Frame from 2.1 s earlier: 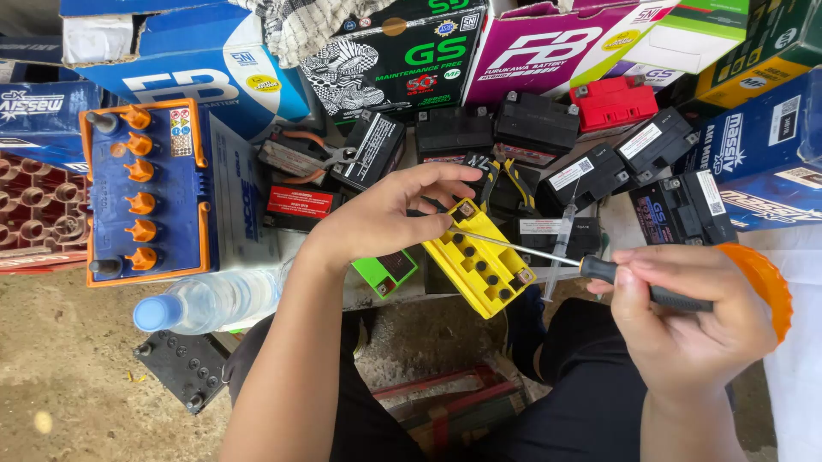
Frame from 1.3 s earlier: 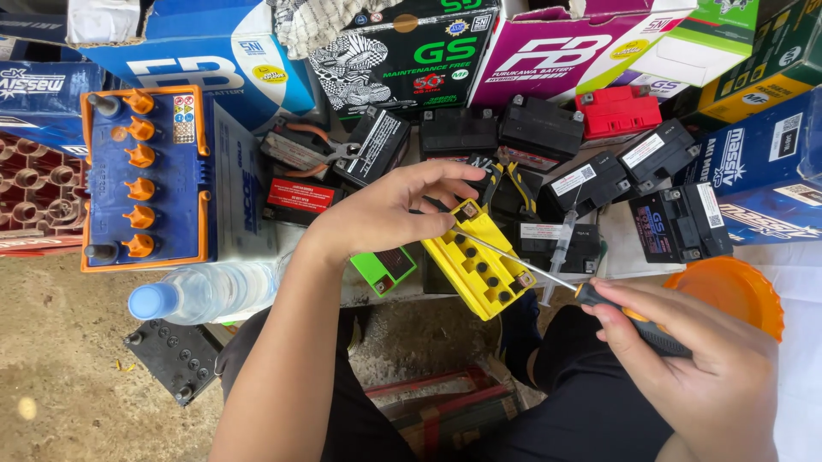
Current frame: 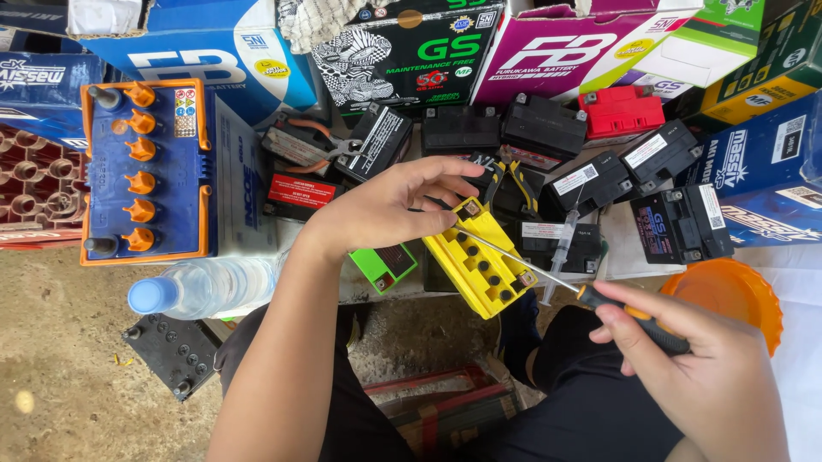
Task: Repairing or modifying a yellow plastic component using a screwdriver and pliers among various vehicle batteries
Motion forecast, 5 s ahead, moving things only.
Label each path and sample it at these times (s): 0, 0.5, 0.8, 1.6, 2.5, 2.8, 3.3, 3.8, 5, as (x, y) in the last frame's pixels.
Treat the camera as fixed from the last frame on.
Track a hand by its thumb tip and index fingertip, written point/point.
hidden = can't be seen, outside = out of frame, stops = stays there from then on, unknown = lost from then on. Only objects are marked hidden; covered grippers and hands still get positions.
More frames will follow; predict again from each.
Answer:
black and orange screwdriver: (588, 296) (581, 298) (581, 296) (573, 302) (570, 296) (569, 295) (570, 291) (575, 285) (585, 284)
left hand: (450, 218)/(482, 175) (449, 218)/(482, 174) (448, 218)/(480, 174) (445, 216)/(482, 178) (450, 217)/(470, 212) (449, 217)/(462, 215) (447, 229)/(460, 224) (451, 227)/(459, 226) (449, 223)/(464, 219)
right hand: (609, 315)/(602, 284) (602, 321)/(588, 282) (599, 318)/(583, 283) (587, 327)/(575, 295) (589, 314)/(570, 287) (589, 314)/(570, 288) (590, 306)/(570, 286) (595, 297)/(572, 278) (604, 301)/(585, 277)

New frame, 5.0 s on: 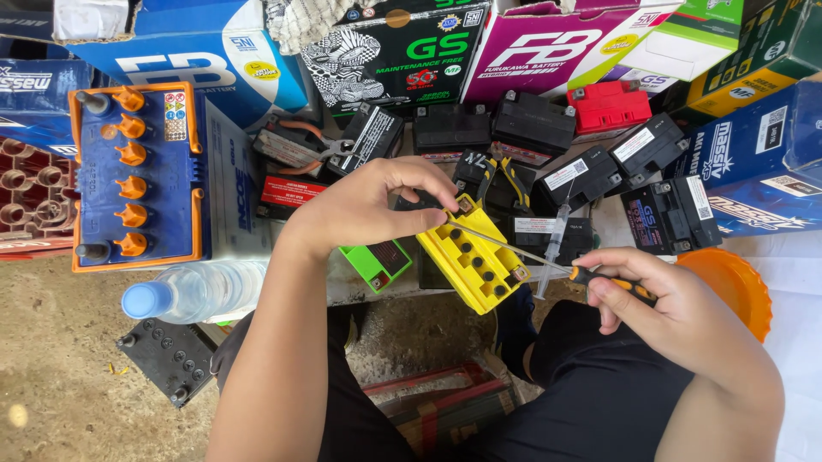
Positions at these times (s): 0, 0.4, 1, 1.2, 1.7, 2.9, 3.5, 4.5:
left hand: (444, 218)/(459, 213) (440, 225)/(461, 193) (438, 216)/(459, 188) (436, 215)/(459, 187) (428, 213)/(463, 195) (443, 222)/(455, 218) (450, 217)/(458, 216) (453, 212)/(460, 213)
right hand: (598, 291)/(580, 268) (596, 294)/(583, 271) (594, 296)/(584, 270) (592, 301)/(580, 274) (596, 287)/(569, 271) (590, 275)/(562, 267) (597, 278)/(570, 263) (606, 284)/(583, 262)

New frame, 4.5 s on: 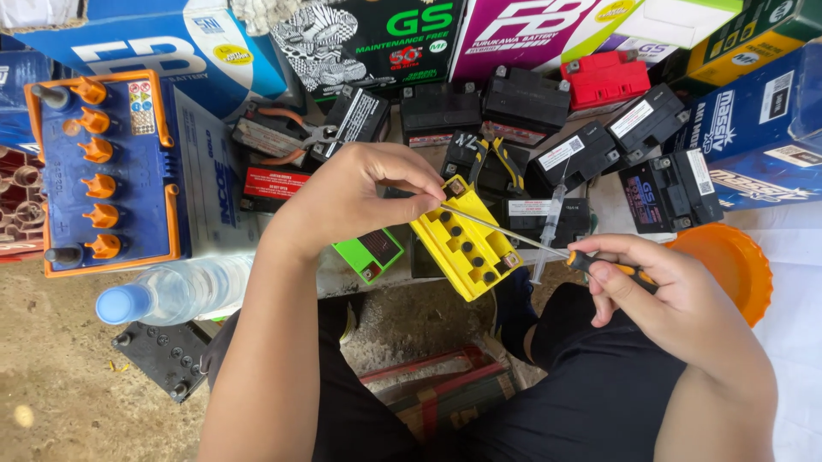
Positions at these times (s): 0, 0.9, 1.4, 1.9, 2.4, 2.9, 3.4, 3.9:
black and orange screwdriver: (577, 261) (563, 301) (558, 300) (559, 301) (553, 296) (559, 291) (558, 288) (562, 283)
left hand: (435, 204)/(443, 204) (424, 201)/(440, 193) (423, 204)/(437, 194) (430, 204)/(436, 191) (431, 197)/(441, 186) (428, 212)/(445, 186) (427, 202)/(444, 192) (430, 201)/(446, 198)
right hand: (600, 271)/(575, 249) (580, 319)/(569, 287) (578, 317)/(563, 286) (580, 315)/(555, 290) (574, 312)/(549, 285) (585, 309)/(561, 281) (578, 303)/(555, 277) (575, 307)/(559, 271)

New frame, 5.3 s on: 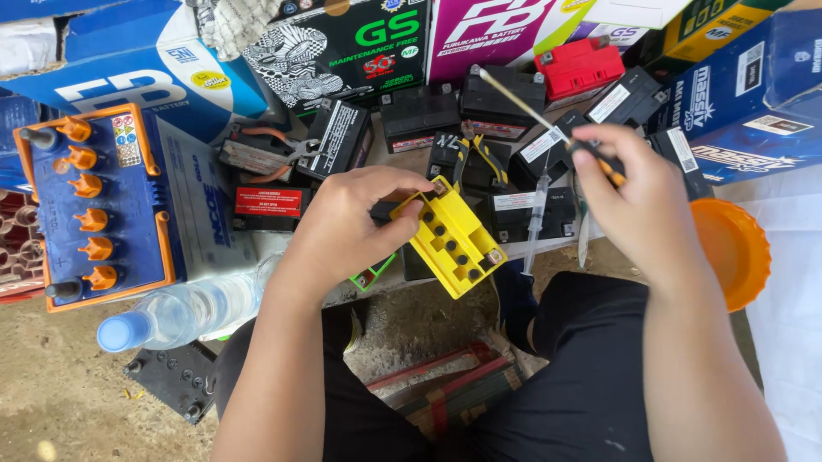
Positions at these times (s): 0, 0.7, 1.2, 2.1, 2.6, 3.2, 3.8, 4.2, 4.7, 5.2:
black and orange screwdriver: (573, 146) (531, 106) (527, 99) stops
yellow and black cutting pliers: (473, 151) (473, 151) (473, 151) (474, 146) (492, 127) (461, 220) (445, 224) (448, 221) (436, 217) (436, 220)
left hand: (415, 207)/(428, 189) (413, 182)/(432, 169) (411, 161)/(428, 160) (394, 154)/(412, 143) (396, 156)/(410, 142) (399, 158)/(410, 142) (396, 185)/(426, 153) (394, 189)/(433, 161) stops
right hand: (583, 159)/(576, 135) (539, 115)/(534, 97) (531, 106)/(526, 91) (489, 166)/(488, 136) (522, 149)/(522, 121) (499, 226)/(486, 203) (475, 220)/(469, 211) (479, 206)/(474, 205) (473, 216)/(466, 182) (442, 285)/(458, 192)

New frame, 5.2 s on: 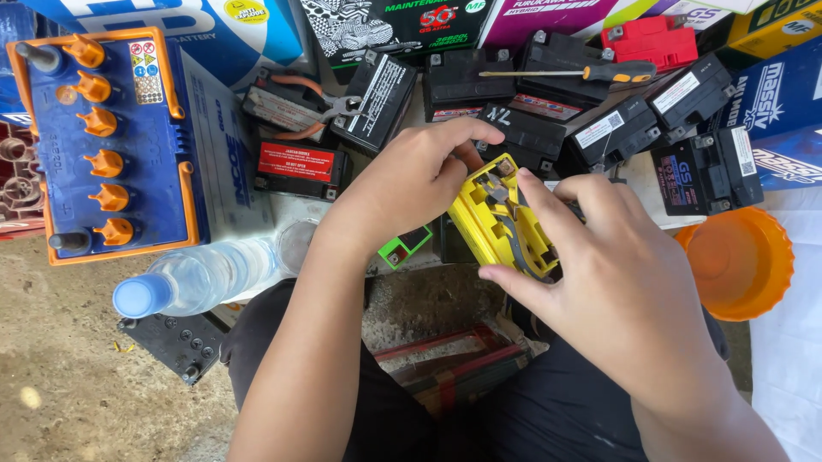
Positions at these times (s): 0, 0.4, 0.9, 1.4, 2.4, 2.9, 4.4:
yellow and black cutting pliers: (509, 208) (512, 210) (518, 210) (532, 216) (544, 201) (547, 207) (574, 144)
left hand: (445, 166)/(499, 140) (445, 166)/(501, 141) (447, 168)/(503, 142) (448, 168)/(506, 144) (453, 167)/(504, 146) (466, 165)/(512, 140) (418, 148)/(438, 143)
right hand: (492, 277)/(526, 177) (502, 271)/(529, 175) (514, 253)/(531, 178) (522, 251)/(527, 182) (536, 233)/(549, 177) (537, 242)/(533, 177) (551, 199)/(567, 120)

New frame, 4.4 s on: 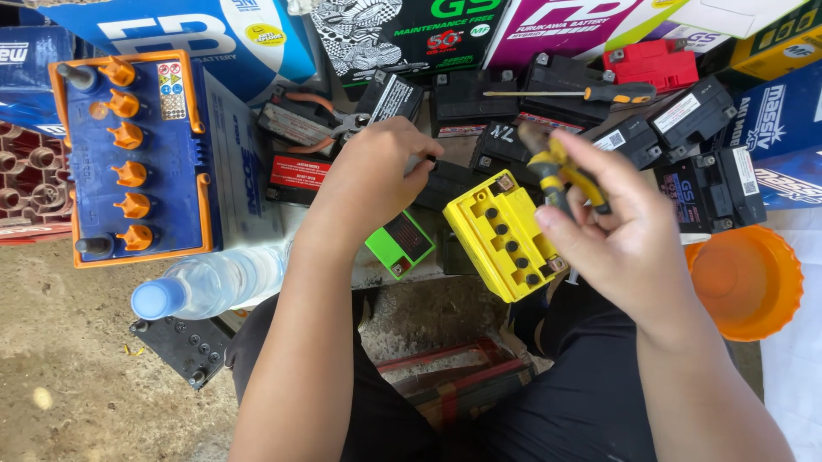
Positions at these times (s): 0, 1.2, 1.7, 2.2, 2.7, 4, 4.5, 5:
yellow and black cutting pliers: (551, 163) (554, 193) (539, 200) (541, 200) (532, 202) (535, 243) (528, 247) (523, 246)
black plastic battery cover strip: (414, 163) (393, 158) (375, 137) (354, 123) (339, 127) (335, 120) stops
orange-handled pliers: (327, 123) (327, 123) (327, 123) (327, 123) (308, 109) (313, 131) stops
left hand: (419, 163)/(438, 158) (394, 163)/(406, 152) (378, 143)/(384, 129) (349, 140)/(361, 97) (328, 145)/(340, 100) (475, 157)/(490, 137) (497, 182)/(511, 163) (498, 185)/(510, 165)
right hand: (543, 213)/(559, 138) (547, 232)/(576, 164) (529, 240)/(559, 168) (533, 241)/(559, 171) (524, 246)/(549, 172) (548, 275)/(546, 216) (543, 281)/(543, 224) (537, 282)/(531, 225)

